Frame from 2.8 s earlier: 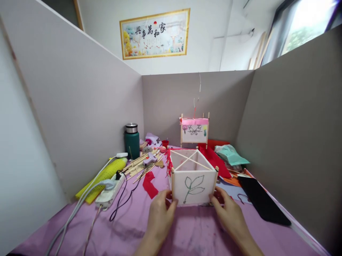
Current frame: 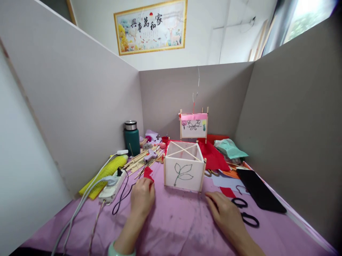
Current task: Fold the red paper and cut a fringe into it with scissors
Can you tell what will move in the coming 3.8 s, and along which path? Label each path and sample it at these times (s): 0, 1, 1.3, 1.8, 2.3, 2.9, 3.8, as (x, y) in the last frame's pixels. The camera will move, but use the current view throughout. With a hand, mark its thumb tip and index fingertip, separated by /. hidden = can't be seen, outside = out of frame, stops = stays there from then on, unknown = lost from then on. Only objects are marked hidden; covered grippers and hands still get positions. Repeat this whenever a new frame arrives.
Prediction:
red paper strip: (148, 174) (193, 204) (197, 205) (193, 209) (192, 209) (190, 205) (197, 213)
left hand: (153, 183)/(154, 185) (171, 200)/(173, 205) (180, 213)/(187, 196) (186, 213)/(187, 214) (186, 216)/(187, 211) (184, 207)/(185, 208) (187, 217)/(186, 215)
right hand: (207, 198)/(204, 196) (198, 197)/(197, 190) (197, 198)/(195, 191) (194, 199)/(193, 191) (199, 195)/(198, 190) (192, 201)/(191, 194) (196, 198)/(190, 195)

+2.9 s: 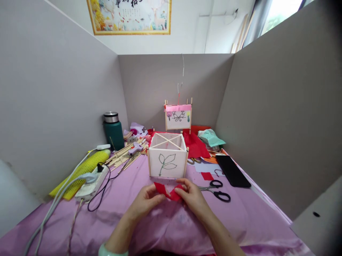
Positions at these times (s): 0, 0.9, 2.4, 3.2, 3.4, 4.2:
red paper strip: (169, 193) (175, 200) (173, 193) (172, 190) stops
left hand: (167, 195)/(168, 195) (170, 203)/(169, 202) (171, 195)/(166, 200) (167, 186)/(166, 186) (167, 188)/(166, 184) (166, 187)/(166, 182)
right hand: (176, 188)/(175, 182) (179, 184)/(174, 183) (177, 188)/(176, 187) (178, 185)/(180, 191) stops

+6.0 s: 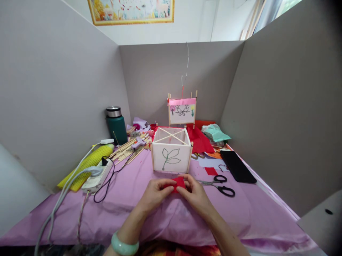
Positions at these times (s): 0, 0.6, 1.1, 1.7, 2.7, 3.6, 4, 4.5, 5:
red paper strip: (178, 183) (175, 184) (176, 183) (175, 184) (175, 186) (176, 186) (175, 186) (178, 184) (169, 180)
left hand: (174, 188)/(177, 184) (176, 188)/(176, 185) (172, 182)/(173, 180) (173, 181)/(169, 169) (174, 182)/(171, 172) (173, 181)/(170, 172) (171, 182)/(168, 171) (168, 189)/(177, 179) (168, 180)/(168, 179)
right hand: (177, 186)/(178, 179) (178, 186)/(178, 179) (180, 185)/(179, 177) (180, 185)/(180, 177) (180, 182)/(181, 187) (181, 182)/(182, 182) (182, 182)/(183, 180) (185, 180)/(185, 176) (177, 191)/(177, 176)

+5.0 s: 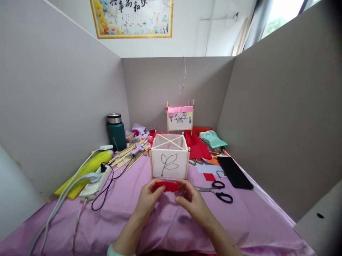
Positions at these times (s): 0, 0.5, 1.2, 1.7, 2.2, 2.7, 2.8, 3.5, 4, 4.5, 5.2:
red paper strip: (167, 186) (170, 188) (172, 189) (173, 192) (174, 191) (175, 191) (175, 191) (173, 192) (172, 192) (169, 198) (167, 198)
left hand: (166, 186)/(166, 185) (169, 186)/(168, 189) (169, 187)/(169, 188) (170, 189)/(171, 191) (169, 185)/(169, 192) (169, 186)/(167, 192) (169, 186)/(167, 191) (169, 188)/(166, 178) (168, 186)/(165, 176) (175, 195)/(172, 196) (170, 187)/(167, 190)
right hand: (175, 198)/(175, 182) (177, 191)/(178, 195) (177, 191)/(179, 195) (178, 189)/(179, 192) (181, 187)/(182, 191) (182, 186)/(182, 190) (182, 185)/(182, 190) (179, 189)/(180, 193) (179, 191)/(181, 196) (175, 198)/(177, 204) (171, 199)/(173, 199)

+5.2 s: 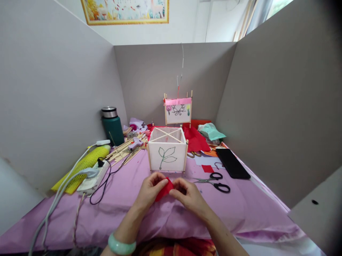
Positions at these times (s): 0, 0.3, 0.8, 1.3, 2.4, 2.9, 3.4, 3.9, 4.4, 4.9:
red paper strip: (165, 190) (165, 191) (167, 181) (171, 185) (172, 183) (171, 187) (169, 184) (167, 183) (166, 181) (168, 186)
left hand: (168, 180)/(166, 182) (169, 179)/(165, 182) (169, 182)/(165, 174) (169, 183)/(168, 174) (166, 178)/(165, 179) (168, 182)/(170, 177) (169, 184)/(171, 182) (168, 181)/(169, 177) (166, 180)/(167, 174) (171, 184)/(172, 180)
right hand: (169, 191)/(172, 191) (172, 187)/(175, 195) (175, 182)/(176, 187) (177, 180)/(179, 184) (180, 179)/(181, 184) (177, 181)/(180, 187) (175, 183)/(177, 188) (176, 180)/(177, 187) (176, 181)/(176, 188) (175, 184)/(176, 190)

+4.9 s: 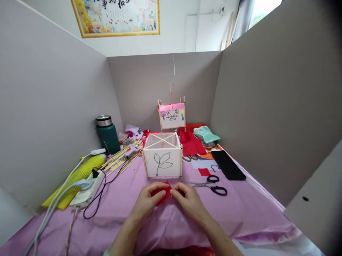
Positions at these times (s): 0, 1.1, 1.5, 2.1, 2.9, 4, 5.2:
black-handled scissors: (209, 185) (212, 197) (189, 196) (186, 201) (182, 204) stops
left hand: (167, 191)/(169, 187) (165, 191)/(166, 186) (164, 190)/(164, 188) (161, 187)/(159, 175) (161, 187)/(159, 175) (161, 187)/(160, 175) (163, 183)/(161, 186)
right hand: (172, 190)/(173, 197) (222, 205)/(215, 200) (189, 206)/(185, 193) (187, 215)/(179, 201) (182, 218)/(178, 205) (180, 213)/(178, 205) (181, 215)/(179, 206)

